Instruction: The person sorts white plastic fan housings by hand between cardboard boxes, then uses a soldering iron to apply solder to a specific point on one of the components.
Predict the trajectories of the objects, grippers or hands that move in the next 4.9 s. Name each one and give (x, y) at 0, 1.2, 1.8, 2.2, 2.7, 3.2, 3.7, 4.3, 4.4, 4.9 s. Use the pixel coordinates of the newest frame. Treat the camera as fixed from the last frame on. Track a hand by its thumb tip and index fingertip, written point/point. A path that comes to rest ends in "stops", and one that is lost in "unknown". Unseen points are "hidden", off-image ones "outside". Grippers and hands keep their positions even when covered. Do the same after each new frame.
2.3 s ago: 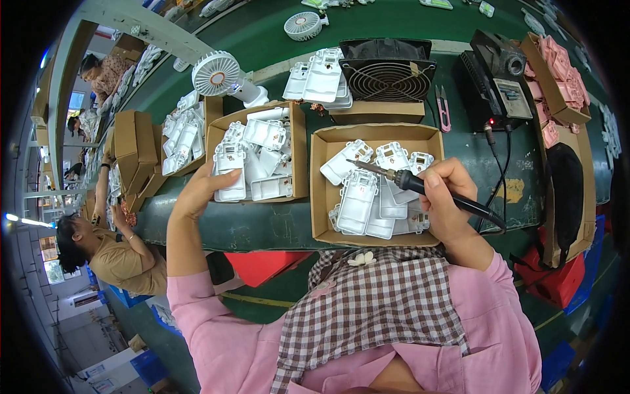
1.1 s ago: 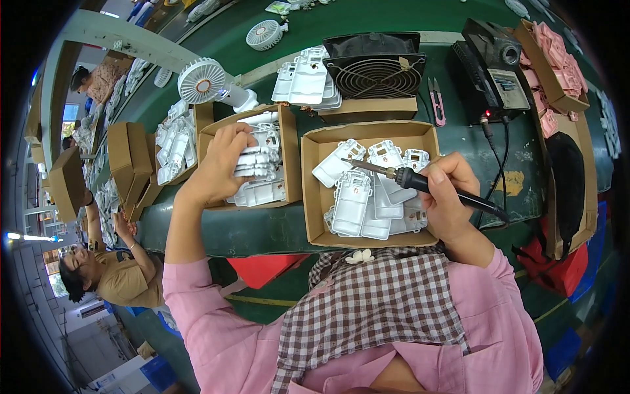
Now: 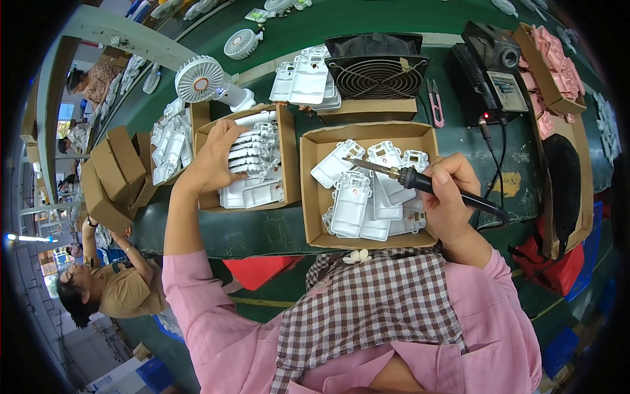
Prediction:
black soldering iron: (422, 182) (433, 194) (417, 187) (416, 186) (418, 186) (418, 186) (419, 187) (421, 194) (417, 193) (414, 192)
stack of white plastic fan housings: (250, 154) (311, 145) (314, 145) (315, 146) (316, 146) (318, 147) (318, 147) (306, 143) stops
left hand: (242, 175)/(248, 132) (343, 161)/(323, 135) (345, 162)/(327, 138) (347, 163)/(325, 138) (347, 164)/(321, 136) (351, 167)/(321, 136) (350, 168)/(325, 138) (325, 161)/(311, 139) stops
right hand: (437, 170)/(434, 177) (428, 197)/(441, 186) (412, 184)/(421, 182) stops

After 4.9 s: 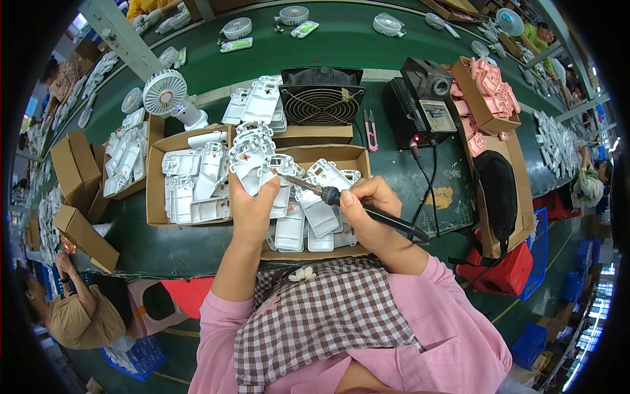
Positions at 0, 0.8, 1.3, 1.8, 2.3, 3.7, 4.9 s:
black soldering iron: (350, 202) (346, 202) (345, 201) (356, 207) (362, 205) (343, 207) (346, 206)
stack of white plastic fan housings: (256, 164) (258, 163) (260, 163) (248, 159) (228, 163) hidden hidden
left hand: (272, 181)/(258, 159) (277, 183)/(259, 160) (279, 182)/(261, 161) (255, 176)/(261, 163) (237, 177)/(229, 158) unknown

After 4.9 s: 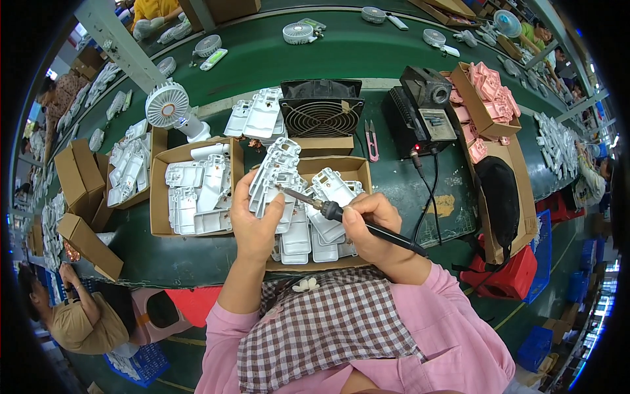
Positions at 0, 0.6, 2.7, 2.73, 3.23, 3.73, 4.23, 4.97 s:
black soldering iron: (348, 218) (349, 218) (348, 214) (348, 214) (345, 214) (359, 217) (362, 215) (355, 213)
right hand: (343, 214)/(351, 213) (343, 214)/(352, 212) (343, 210)/(350, 209) (343, 210)/(350, 209) (341, 212)/(349, 210) (358, 214)/(364, 210) (363, 214)/(369, 210) unknown

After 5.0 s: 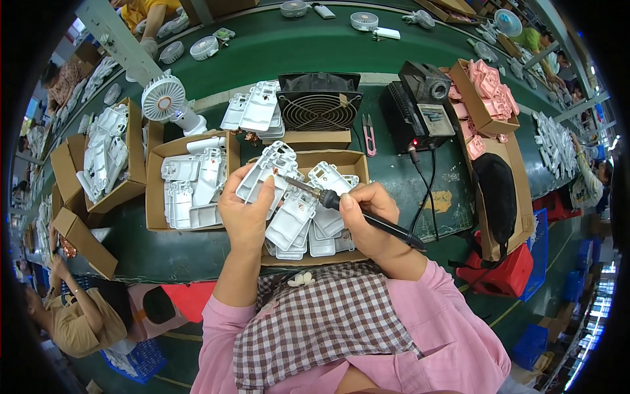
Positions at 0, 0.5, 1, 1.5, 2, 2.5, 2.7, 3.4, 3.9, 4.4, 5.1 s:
black soldering iron: (352, 207) (348, 206) (347, 205) (358, 205) (354, 208) (348, 205) (348, 205) (350, 203) (356, 205) (374, 192) (384, 191)
stack of white plastic fan housings: (268, 173) (269, 174) (270, 177) (261, 175) (266, 179) (269, 180) (269, 181) (273, 183) (272, 185) (292, 189) hidden
left hand: (270, 178)/(260, 165) (270, 181)/(260, 168) (274, 184)/(263, 170) (257, 176)/(252, 161) (265, 182)/(263, 169) (269, 182)/(266, 171) (270, 183)/(267, 172) (273, 185)/(272, 174) (271, 188)/(270, 176) (293, 228)/(297, 194) (324, 225)/(341, 194)

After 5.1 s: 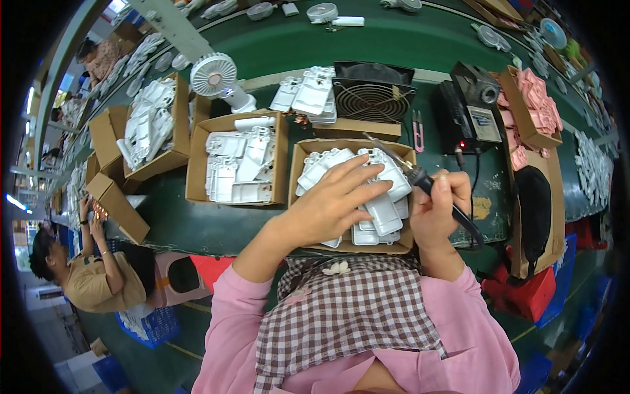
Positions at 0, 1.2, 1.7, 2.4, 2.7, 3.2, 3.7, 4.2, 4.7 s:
black soldering iron: (429, 187) (404, 186) (405, 184) stops
stack of white plastic fan housings: hidden (226, 163) (226, 168) (224, 170) (218, 169) (226, 163) (228, 161) (240, 145) (210, 160)
left hand: (366, 214)/(387, 185) (248, 178)/(242, 176) (258, 184)/(254, 178) (257, 182)/(251, 174) (217, 173)/(208, 171) (235, 181)/(215, 176) (236, 178)/(215, 171) (242, 150)/(237, 138) (216, 165)/(215, 149)
right hand: (441, 177)/(438, 184) (407, 175)/(411, 181) stops

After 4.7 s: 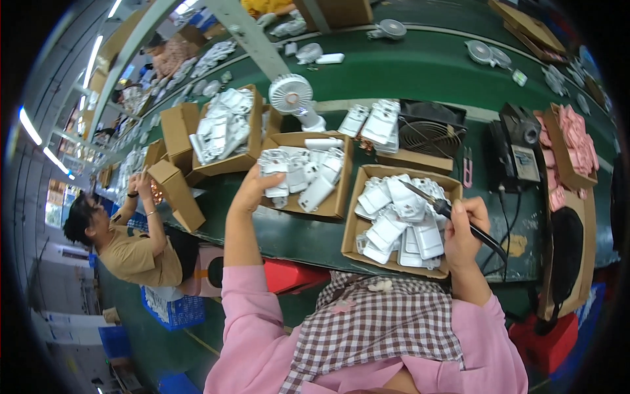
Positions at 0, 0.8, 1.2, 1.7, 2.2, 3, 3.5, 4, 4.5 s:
stack of white plastic fan housings: (279, 171) (320, 167) (298, 167) (293, 166) (303, 173) (301, 171) (306, 178) (310, 180) (281, 171)
left hand: (284, 177)/(284, 162) (324, 188)/(300, 154) (304, 176)/(302, 162) (296, 173)/(301, 160) (310, 188)/(299, 166) (304, 184)/(293, 160) (301, 199)/(298, 166) (308, 199)/(299, 166) (289, 185)/(288, 159)

